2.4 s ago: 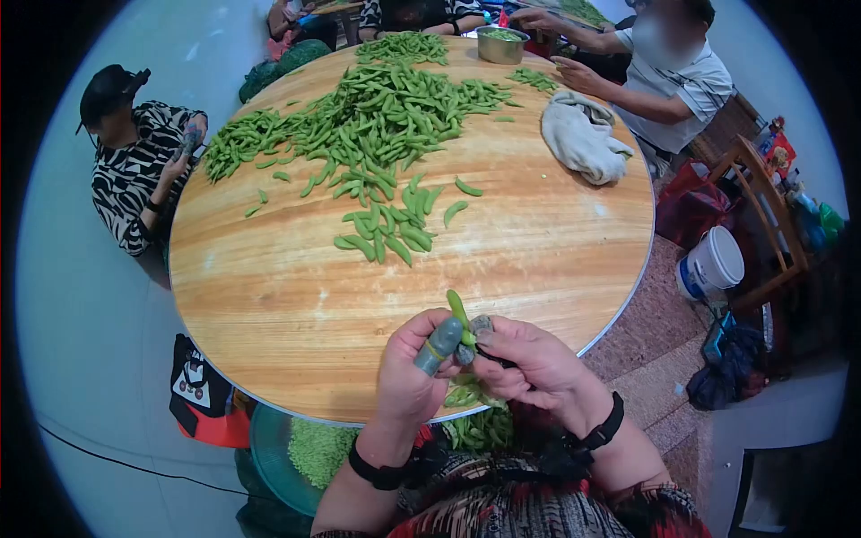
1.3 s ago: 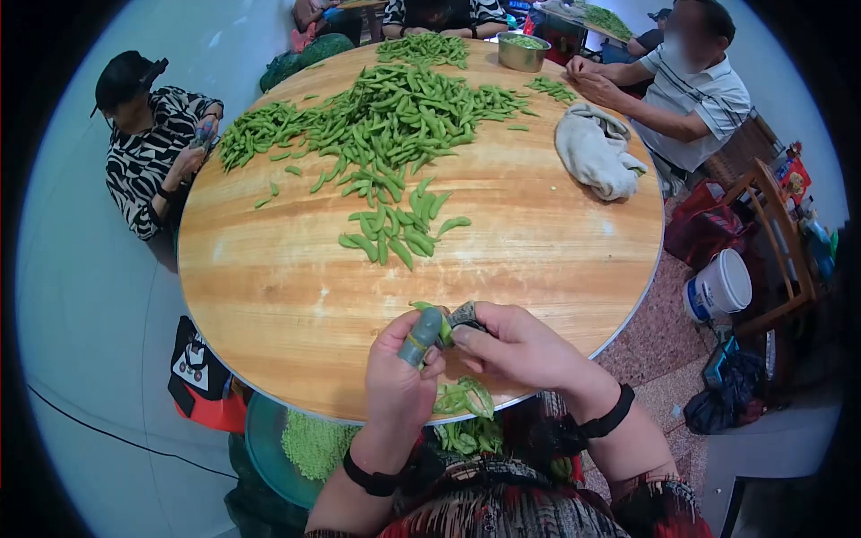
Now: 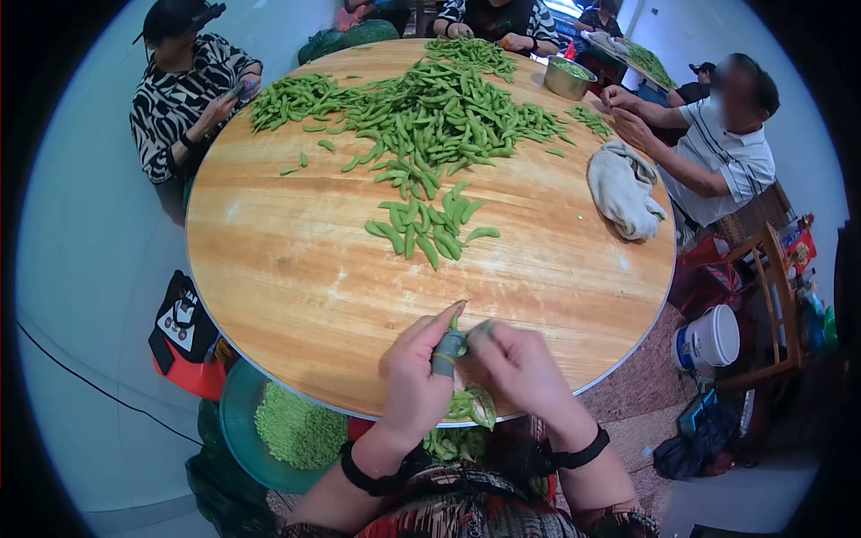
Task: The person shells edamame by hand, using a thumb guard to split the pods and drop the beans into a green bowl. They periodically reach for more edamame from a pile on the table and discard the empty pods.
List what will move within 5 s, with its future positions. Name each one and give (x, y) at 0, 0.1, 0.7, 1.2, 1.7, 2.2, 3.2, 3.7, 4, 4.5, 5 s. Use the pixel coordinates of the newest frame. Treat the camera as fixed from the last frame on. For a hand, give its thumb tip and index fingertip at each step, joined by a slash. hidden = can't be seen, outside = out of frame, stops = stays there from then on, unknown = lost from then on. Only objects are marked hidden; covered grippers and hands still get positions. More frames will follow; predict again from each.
small pile of edamame pods: (428, 227) (428, 227) (428, 227) (428, 227) (428, 227) (428, 227) (462, 286) (447, 285) stops
heap of empty edamame shells: (471, 406) (471, 406) (471, 406) (471, 406) (471, 406) (471, 406) (471, 406) (491, 478) hidden hidden hidden
green edamame pod: (456, 327) (468, 326) (461, 342) (474, 333) (455, 390) hidden hidden hidden hidden hidden hidden
green edamame pod: hidden hidden hidden hidden hidden hidden hidden (505, 322) (489, 386) (470, 391) (474, 389)
left hand: (452, 346)/(457, 305) (458, 350)/(467, 301) (446, 343)/(451, 325) (466, 355)/(471, 338) (451, 363)/(454, 344) (262, 430)/(253, 406) (451, 289)/(454, 241) (505, 456)/(518, 431) (484, 397)/(498, 376) (473, 398)/(474, 390) (474, 403)/(478, 385)
right hand: (473, 338)/(482, 353) (483, 324)/(487, 335) (471, 345)/(478, 337) (485, 346)/(492, 343) (465, 403)/(470, 391) (502, 243)/(506, 237) (497, 271)/(495, 251) (525, 327)/(530, 314) (505, 385)/(502, 404) (493, 407)/(491, 426) (490, 401)/(486, 410)

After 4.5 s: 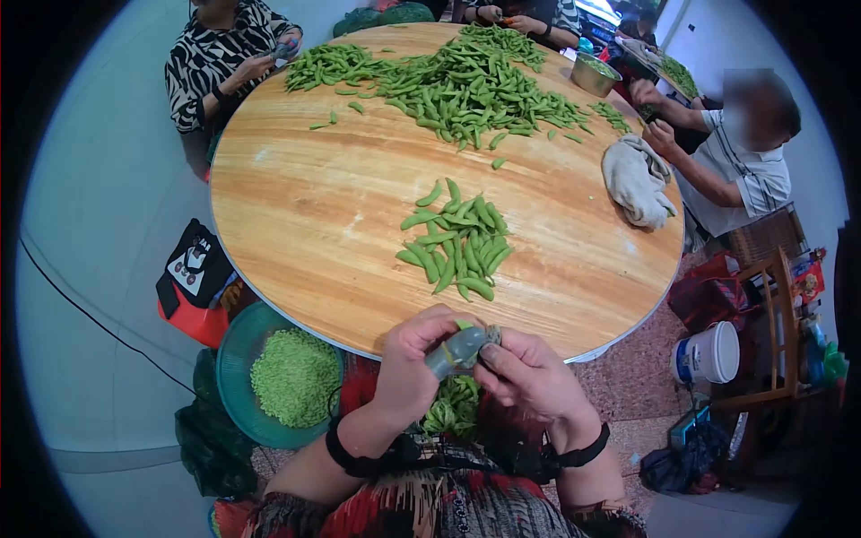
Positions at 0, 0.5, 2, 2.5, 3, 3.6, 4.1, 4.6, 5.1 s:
green edamame pod: hidden hidden (472, 336) (473, 358) (469, 308) hidden hidden hidden hidden
green edamame pod: hidden hidden hidden hidden hidden (488, 328) (454, 321) (455, 310) (438, 306)
left hand: (469, 334)/(471, 328) (469, 344)/(476, 328) (460, 319)/(471, 310) (470, 339)/(473, 326) (475, 332)/(473, 291) (451, 323)/(479, 298) (467, 331)/(467, 329) (474, 332)/(472, 316) (429, 312)/(437, 290)
right hand: (487, 347)/(484, 367) (486, 345)/(480, 355) (491, 338)/(479, 353) (486, 350)/(480, 364) (496, 314)/(496, 310) (487, 350)/(489, 344) (481, 344)/(470, 356) (483, 330)/(478, 328) (465, 274)/(478, 274)

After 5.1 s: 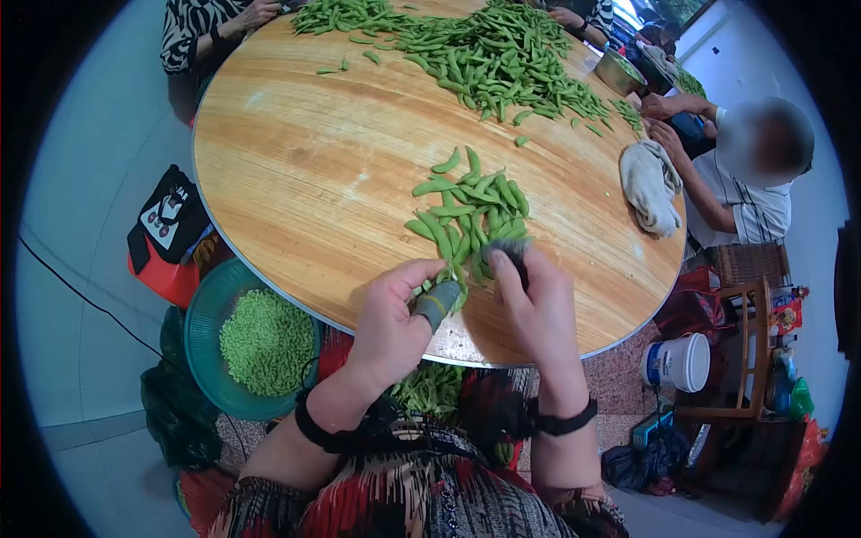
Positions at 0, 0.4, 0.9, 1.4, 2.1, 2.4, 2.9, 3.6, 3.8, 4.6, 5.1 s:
green edamame pod: (456, 291) (473, 378) hidden hidden hidden hidden hidden hidden hidden hidden hidden
green edamame pod: hidden (492, 268) (521, 268) hidden hidden hidden hidden hidden hidden hidden hidden
green edamame pod: hidden hidden (497, 313) (506, 295) (482, 303) (458, 360) hidden hidden hidden hidden hidden
green edamame pod: hidden hidden hidden hidden (507, 293) (486, 306) (492, 333) (499, 344) (478, 289) (490, 284) hidden
left hand: (445, 296)/(457, 273) (481, 326)/(492, 290) (499, 286)/(519, 250) (501, 271)/(496, 260) (486, 330)/(490, 302) (462, 361)/(483, 346) (480, 311)/(488, 293) (495, 327)/(495, 315) (498, 310)/(494, 275) (482, 306)/(499, 274) (491, 317)/(494, 296)
right hand: (493, 259)/(504, 260) (524, 259)/(519, 262) (533, 267)/(527, 275) (538, 301)/(522, 332) (512, 326)/(500, 334) (500, 321)/(509, 301) (511, 325)/(497, 338) (512, 339)/(495, 351) (504, 323)/(501, 328) (501, 303)/(508, 296) (544, 285)/(547, 283)

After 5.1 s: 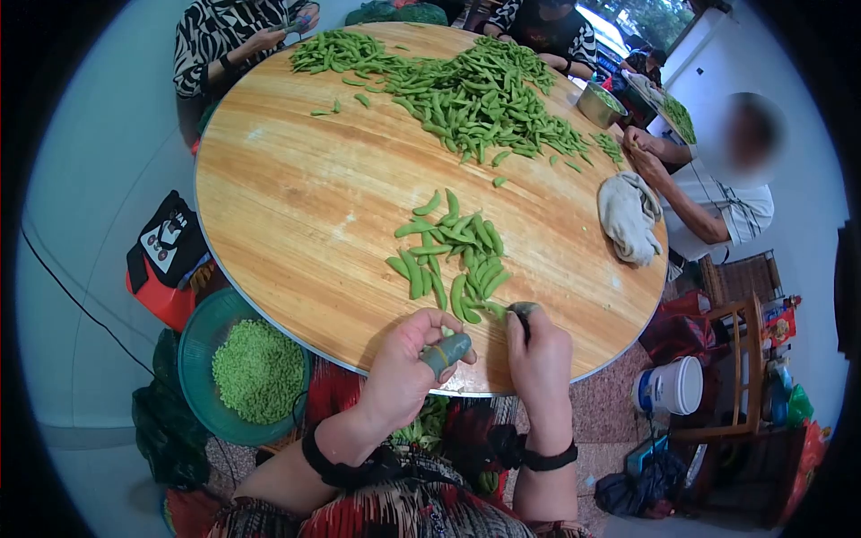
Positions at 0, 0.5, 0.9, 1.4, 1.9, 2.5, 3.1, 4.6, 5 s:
green edamame pod: (494, 309) (500, 317) (497, 313) (497, 313) (497, 313) (494, 332) (458, 368) hidden hidden
green edamame pod: hidden hidden (450, 354) (468, 375) (467, 363) hidden hidden hidden hidden
green edamame pod: hidden hidden hidden hidden hidden hidden hidden (457, 323) (460, 342)
left hand: (462, 348)/(465, 329) (449, 346)/(447, 333) (448, 327)/(453, 320) (464, 384)/(469, 378) (455, 373)/(468, 362) (475, 350)/(480, 326) (453, 344)/(462, 334) (451, 352)/(473, 333) (457, 343)/(462, 338)
right hand: (516, 318)/(519, 316) (496, 355)/(501, 351) (467, 344)/(472, 346) (483, 365)/(485, 363) (477, 364)/(483, 360) (498, 343)/(511, 344) (497, 358)/(481, 363) (492, 347)/(507, 349) (493, 361)/(480, 388)

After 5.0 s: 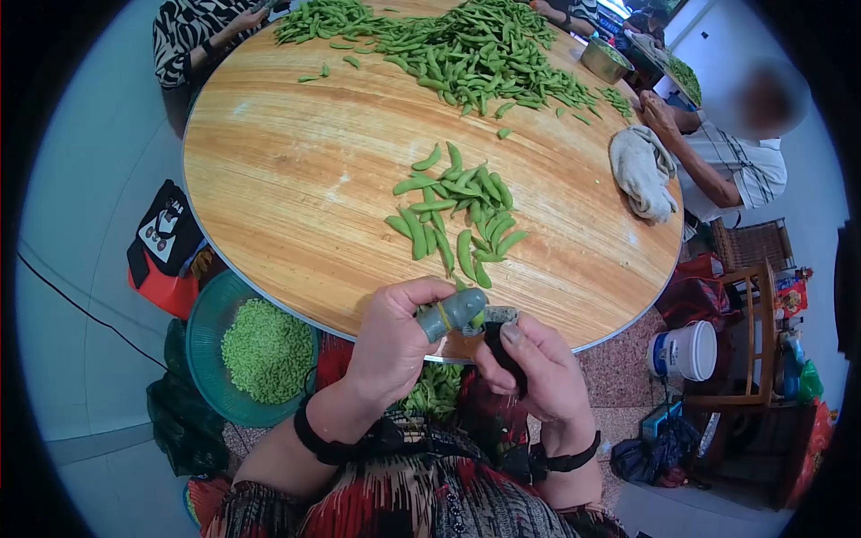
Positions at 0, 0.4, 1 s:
green edamame pod: (470, 304) (466, 324) (451, 303)
left hand: (466, 306)/(471, 300) (460, 338)/(461, 333) (446, 321)/(452, 300)
right hand: (507, 325)/(493, 356) (493, 333)/(476, 350) (497, 270)/(509, 269)

